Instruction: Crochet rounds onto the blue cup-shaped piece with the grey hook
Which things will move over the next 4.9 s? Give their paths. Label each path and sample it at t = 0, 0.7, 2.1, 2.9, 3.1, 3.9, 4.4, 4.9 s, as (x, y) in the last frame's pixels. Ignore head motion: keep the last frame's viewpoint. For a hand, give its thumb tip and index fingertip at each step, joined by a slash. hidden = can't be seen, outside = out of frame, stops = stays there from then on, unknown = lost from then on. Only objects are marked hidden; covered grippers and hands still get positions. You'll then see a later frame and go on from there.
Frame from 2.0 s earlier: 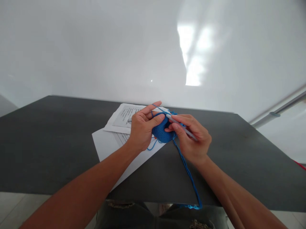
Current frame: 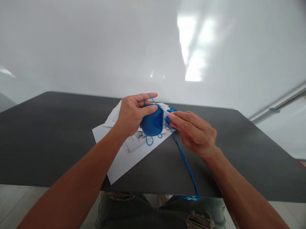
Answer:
blue cup-shaped crochet piece: (152, 122) (149, 125) (158, 123) (158, 121) (156, 122) (153, 129) stops
grey crochet hook: (172, 118) (187, 123) (179, 116) (177, 120) (178, 120) (186, 120) (186, 120) (187, 122)
left hand: (162, 109)/(158, 95) (161, 115)/(161, 101) (164, 113)/(161, 100) (166, 108)/(164, 99) (166, 111)/(164, 100) (166, 116)/(166, 108) (166, 117)/(164, 109) (163, 118)/(164, 113)
right hand: (173, 125)/(166, 117) (178, 124)/(174, 118) (179, 112)/(173, 111) (170, 124)/(170, 109) (170, 125)/(170, 110) (177, 125)/(177, 115) (179, 124)/(178, 117) (180, 125)/(176, 118)

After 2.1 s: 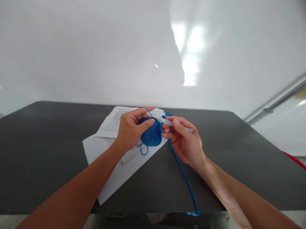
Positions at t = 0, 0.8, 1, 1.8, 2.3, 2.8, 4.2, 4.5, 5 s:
blue cup-shaped crochet piece: (151, 132) (150, 132) (148, 132) (145, 139) (144, 138) (144, 140) (151, 153) (159, 146) (158, 148)
grey crochet hook: (172, 124) (169, 129) (170, 130) (179, 129) (179, 128) (181, 130) (182, 134) (188, 130) (186, 130)
left hand: (157, 121)/(154, 108) (157, 118)/(156, 107) (157, 120)/(156, 108) (158, 125)/(158, 116) (158, 126)/(157, 116) (156, 127)/(157, 120) (166, 135)/(159, 133) (169, 132)/(164, 130) (168, 132)/(164, 131)
right hand: (172, 120)/(166, 119) (163, 134)/(160, 120) (164, 134)/(160, 121) (171, 133)/(169, 125) (172, 133)/(170, 126) (174, 134)/(169, 128) (175, 136)/(172, 134) (173, 130)/(172, 126) (177, 128)/(174, 125)

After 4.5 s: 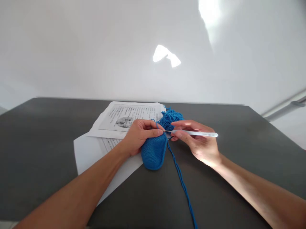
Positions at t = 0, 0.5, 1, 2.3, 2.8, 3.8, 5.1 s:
grey crochet hook: (190, 133) (187, 135) (188, 135) (189, 135) (189, 136) (190, 130) (199, 135)
left hand: (167, 136)/(161, 132) (165, 135)/(161, 133) (166, 134)/(162, 132) (167, 135)/(163, 132) (167, 135)/(164, 133) (167, 136)/(166, 127) (167, 147)/(171, 139)
right hand: (172, 133)/(170, 127) (175, 132)/(173, 127) (173, 135)/(174, 127) (177, 134)/(175, 127) (177, 134)/(175, 128) (187, 130)/(181, 126) (191, 140)/(180, 136)

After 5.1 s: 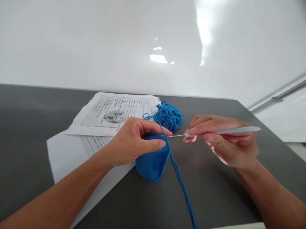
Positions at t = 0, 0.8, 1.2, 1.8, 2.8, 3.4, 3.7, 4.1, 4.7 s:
blue cup-shaped crochet piece: (153, 158) (157, 158) (158, 152) (162, 146) (162, 145) (161, 146) (160, 145) (158, 145) (157, 142)
grey crochet hook: (215, 132) (194, 123) (186, 128) (193, 122) (193, 126) (196, 129) (199, 130) (203, 131) (206, 136)
left hand: (169, 145)/(172, 136) (172, 144)/(171, 141) (174, 137)/(168, 132) (173, 135)/(170, 125) (174, 136)/(167, 114) (172, 135)/(157, 103) (172, 133)/(158, 103) (170, 133)/(158, 103) (167, 130)/(158, 103)
right hand: (202, 138)/(190, 134) (198, 112)/(189, 124) (184, 128)/(179, 123) (191, 121)/(185, 116) (189, 126)/(185, 119) (187, 128)/(184, 119) (189, 131)/(186, 121) (193, 131)/(190, 125) (188, 135)/(187, 129)

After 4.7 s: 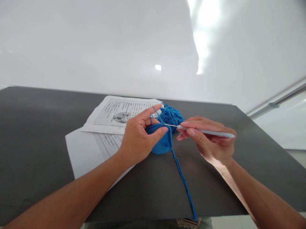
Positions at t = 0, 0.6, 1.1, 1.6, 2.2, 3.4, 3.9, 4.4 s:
blue cup-shaped crochet piece: (160, 139) (160, 137) (160, 139) (157, 139) (155, 137) (153, 132) (153, 132) (159, 131)
grey crochet hook: (199, 130) (192, 141) (184, 139) (176, 137) (169, 132) (180, 135) (189, 139) (189, 124)
left hand: (169, 128)/(161, 106) (166, 125)/(161, 105) (169, 127)/(163, 108) (170, 121)/(161, 106) (170, 121)/(163, 103) (161, 119)/(157, 101) (160, 122)/(160, 105) (164, 123)/(164, 105)
right hand: (186, 131)/(185, 125) (177, 137)/(172, 131) (174, 140)/(167, 131) (171, 140)/(163, 128) (170, 140)/(161, 128) (180, 139)/(172, 132) (182, 140)/(173, 134) (186, 118)/(177, 119)

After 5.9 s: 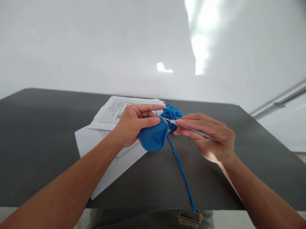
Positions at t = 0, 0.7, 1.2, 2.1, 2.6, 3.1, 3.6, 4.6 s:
blue cup-shaped crochet piece: (153, 135) (151, 138) (149, 139) (152, 141) (151, 141) (154, 142) (159, 140) (159, 134)
grey crochet hook: (188, 128) (193, 129) (194, 130) (200, 129) (198, 131) (202, 127) (182, 124) (187, 122)
left hand: (165, 122)/(165, 108) (164, 126)/(166, 115) (163, 128)/(166, 119) (166, 132)/(169, 125) (165, 132)/(168, 125) (168, 133)/(169, 129) (170, 128)/(166, 125) (171, 127)/(168, 113)
right hand: (179, 132)/(174, 123) (186, 135)/(184, 125) (187, 136)/(183, 128) (196, 130)/(190, 124) (190, 138)/(187, 129) (203, 122)/(193, 123) (186, 118)/(178, 120) (187, 119)/(182, 116)

